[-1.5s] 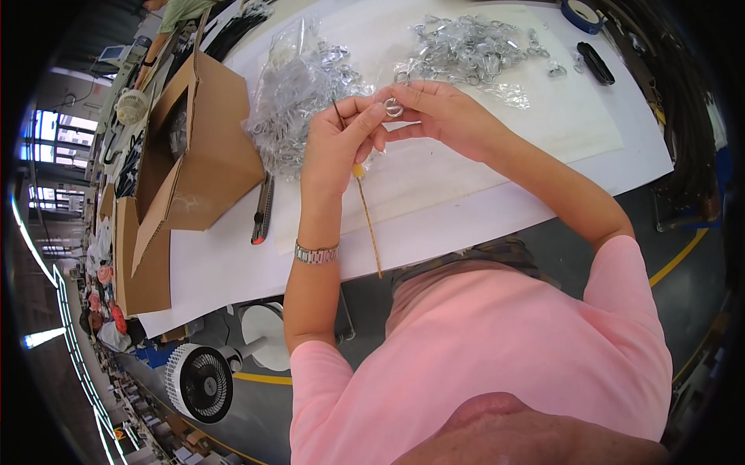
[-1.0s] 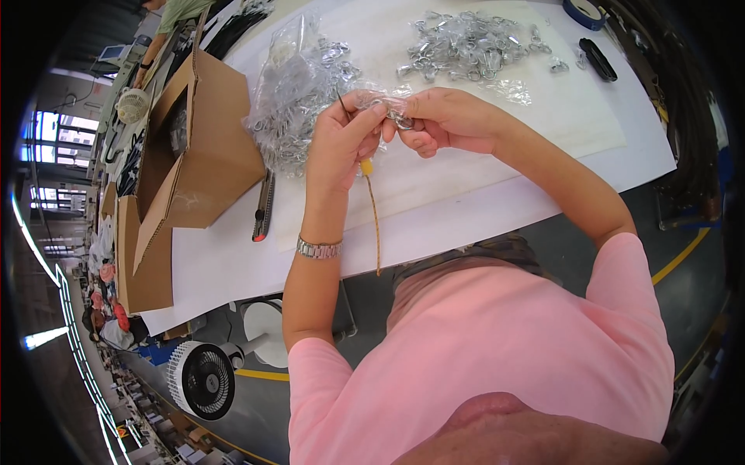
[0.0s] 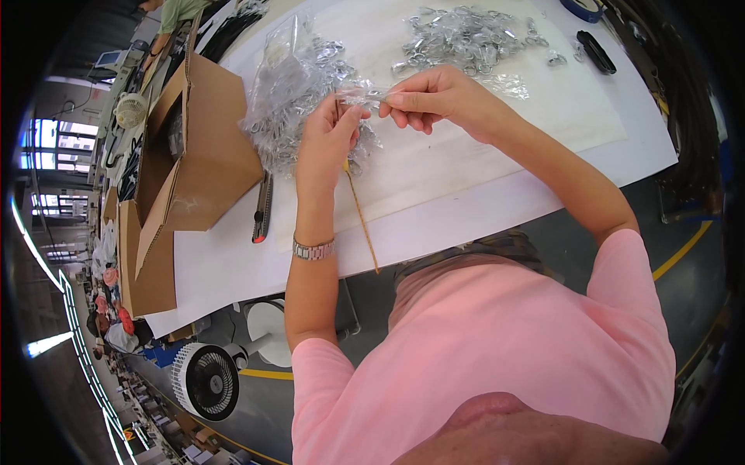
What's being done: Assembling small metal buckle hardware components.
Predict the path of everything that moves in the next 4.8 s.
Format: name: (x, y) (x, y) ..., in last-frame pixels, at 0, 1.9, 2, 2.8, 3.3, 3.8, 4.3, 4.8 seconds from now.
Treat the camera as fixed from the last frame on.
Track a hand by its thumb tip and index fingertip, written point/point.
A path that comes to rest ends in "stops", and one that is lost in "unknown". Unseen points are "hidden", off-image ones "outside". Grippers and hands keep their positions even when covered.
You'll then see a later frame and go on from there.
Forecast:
yellow-handled awl with cord: (346, 160) (340, 155) (338, 156) (373, 162) (348, 171) (351, 177) (354, 177) (387, 166)
metal snap hook with clear sleeve: (372, 100) (398, 68) (398, 68) hidden hidden hidden hidden hidden
metal snap hook with clear sleeve: hidden (386, 104) (386, 104) (419, 105) (394, 122) (395, 104) (401, 124) (394, 95)
left hand: (358, 105)/(367, 100) (348, 93)/(360, 87) (344, 93)/(357, 86) (406, 94)/(407, 103) (387, 100)/(379, 135) (380, 101)/(380, 114) (384, 101)/(381, 118) (406, 105)/(415, 106)
right hand: (392, 98)/(389, 116) (427, 48)/(412, 47) (412, 72)/(406, 65) (424, 88)/(425, 95) (395, 111)/(401, 124) (398, 91)/(397, 107) (393, 118)/(393, 131) (396, 75)/(382, 96)

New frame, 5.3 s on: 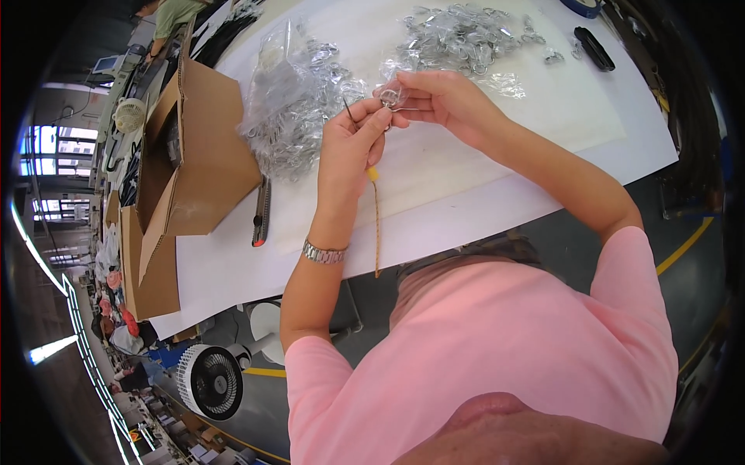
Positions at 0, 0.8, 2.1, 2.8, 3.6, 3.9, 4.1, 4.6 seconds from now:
yellow-handled awl with cord: (371, 171) (366, 170) (354, 165) (363, 171) (332, 160) (336, 161) (335, 172) (339, 179)
metal snap hook with clear sleeve: hidden hidden hidden hidden hidden (361, 96) (368, 101) (386, 119)
left hand: (389, 110)/(396, 110) (377, 103)/(370, 89) (377, 111)/(377, 102) (385, 112)/(396, 98) (322, 95)/(336, 88) (333, 93)/(346, 88) (344, 93)/(343, 89) (373, 105)/(363, 130)
right hand: (404, 73)/(388, 89) (404, 76)/(387, 89) (394, 104)/(388, 118) (394, 101)/(401, 119) (374, 102)/(365, 92) (376, 98)/(378, 92) (379, 98)/(382, 104) (383, 117)/(389, 127)

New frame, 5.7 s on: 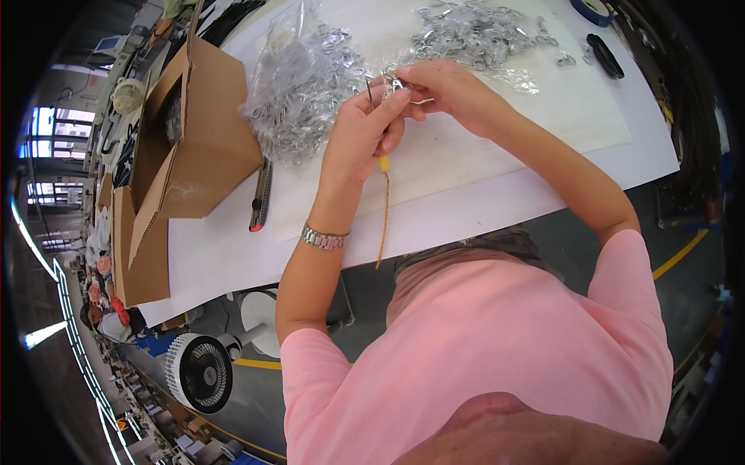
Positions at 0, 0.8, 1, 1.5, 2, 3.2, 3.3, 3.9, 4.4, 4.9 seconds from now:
yellow-handled awl with cord: (383, 160) (372, 160) (365, 154) (368, 150) (367, 156) (359, 149) (362, 147) (347, 145) (371, 158) (349, 152)
metal snap hook with clear sleeve: (392, 86) (395, 93) (380, 88) (382, 86) (399, 79) (402, 104) (407, 100) (388, 85) (399, 86) hidden
left hand: (403, 91)/(415, 98) (400, 99)/(406, 99) (385, 88)/(389, 88) (373, 83)/(379, 77) (391, 88)/(389, 94) (388, 88)/(388, 89) (394, 86)/(393, 85) (351, 84)/(358, 71) (396, 94)/(412, 80) (345, 77)/(361, 71)
right hand: (402, 69)/(404, 93) (414, 55)/(396, 69) (420, 47)/(399, 64) (416, 51)/(400, 67) (420, 51)/(397, 61) (399, 81)/(394, 112) (403, 76)/(395, 109) (403, 83)/(403, 100) (412, 83)/(408, 95) (470, 19)/(449, 24)

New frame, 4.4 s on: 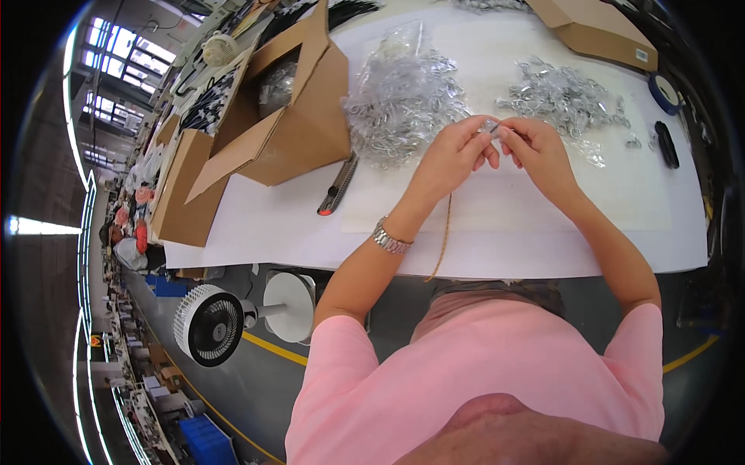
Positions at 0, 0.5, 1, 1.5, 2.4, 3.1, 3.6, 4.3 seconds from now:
yellow-handled awl with cord: (451, 184) (432, 172) (420, 161) (425, 179) (459, 185) (457, 191) (450, 188) (451, 180)
metal snap hook with clear sleeve: hidden hidden (464, 114) (484, 143) (485, 126) (493, 131) (491, 128) (484, 123)
left hand: (488, 134)/(503, 126) (448, 105)/(462, 104) (420, 94)/(431, 95) (473, 127)/(465, 134) (495, 131)/(497, 142) (498, 143)/(502, 152) (497, 142)/(500, 145) (476, 123)/(481, 121)
right hand: (503, 129)/(497, 138) (562, 85)/(543, 84) (471, 116)/(476, 109) (487, 127)/(481, 141) (496, 110)/(478, 119) (509, 105)/(487, 109) (516, 99)/(498, 104) (518, 100)/(499, 102)

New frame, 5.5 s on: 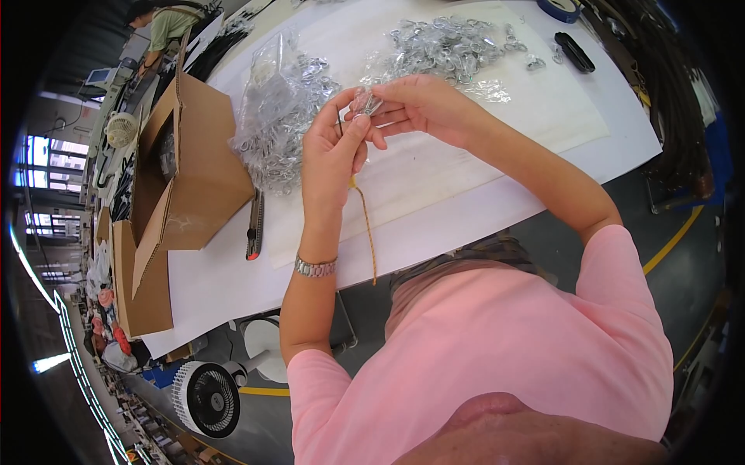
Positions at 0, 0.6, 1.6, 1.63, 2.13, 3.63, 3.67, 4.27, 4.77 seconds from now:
yellow-handled awl with cord: (352, 179) (330, 172) (315, 171) (318, 172) (319, 176) (315, 174) (317, 174) (329, 187) (337, 183)
metal snap hook with clear sleeve: (367, 106) (374, 116) (315, 123) (315, 124) (338, 123) hidden hidden hidden hidden
metal snap hook with clear sleeve: hidden hidden hidden hidden hidden (338, 117) (342, 115) (374, 133) (376, 127)
left hand: (368, 114)/(364, 93) (330, 107)/(339, 99) (305, 119)/(316, 119) (310, 120)/(321, 123) (325, 123)/(339, 112) (305, 110)/(319, 107) (304, 110)/(318, 108) (356, 118)/(352, 136) (362, 121)/(362, 126)
right hand: (378, 85)/(361, 102) (372, 102)/(364, 126) (340, 130)/(348, 138) (341, 130)/(349, 140) (354, 125)/(361, 141) (346, 124)/(352, 111) (349, 122)/(355, 109) (367, 120)/(368, 141) (376, 136)/(379, 146)

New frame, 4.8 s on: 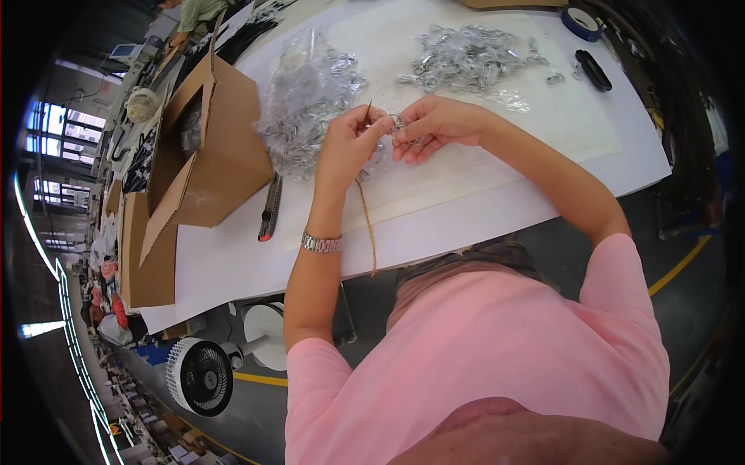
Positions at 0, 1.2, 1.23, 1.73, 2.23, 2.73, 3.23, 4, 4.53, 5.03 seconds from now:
yellow-handled awl with cord: (355, 176) (384, 181) (385, 179) (369, 175) (375, 172) (360, 169) (362, 170) (358, 168) (361, 173) (339, 163)
metal snap hook with clear sleeve: (398, 126) (404, 117) (404, 117) (384, 112) (394, 101) (399, 110) (396, 125) (386, 111) (383, 101) hidden
left hand: (385, 118)/(384, 123) (405, 123)/(413, 126) (406, 125)/(413, 126) (385, 113)/(388, 115) (387, 108)/(383, 94) (367, 103)/(380, 99) (388, 116)/(389, 113) (375, 117)/(389, 101) (375, 111)/(385, 101) (343, 101)/(356, 102)
right hand: (397, 134)/(399, 144) (400, 87)/(379, 103) (400, 90)/(381, 104) (414, 78)/(399, 88) (410, 86)/(391, 98) (403, 92)/(395, 112) (396, 111)/(392, 131) (397, 111)/(396, 121) (401, 96)/(396, 109) (376, 138)/(376, 134)

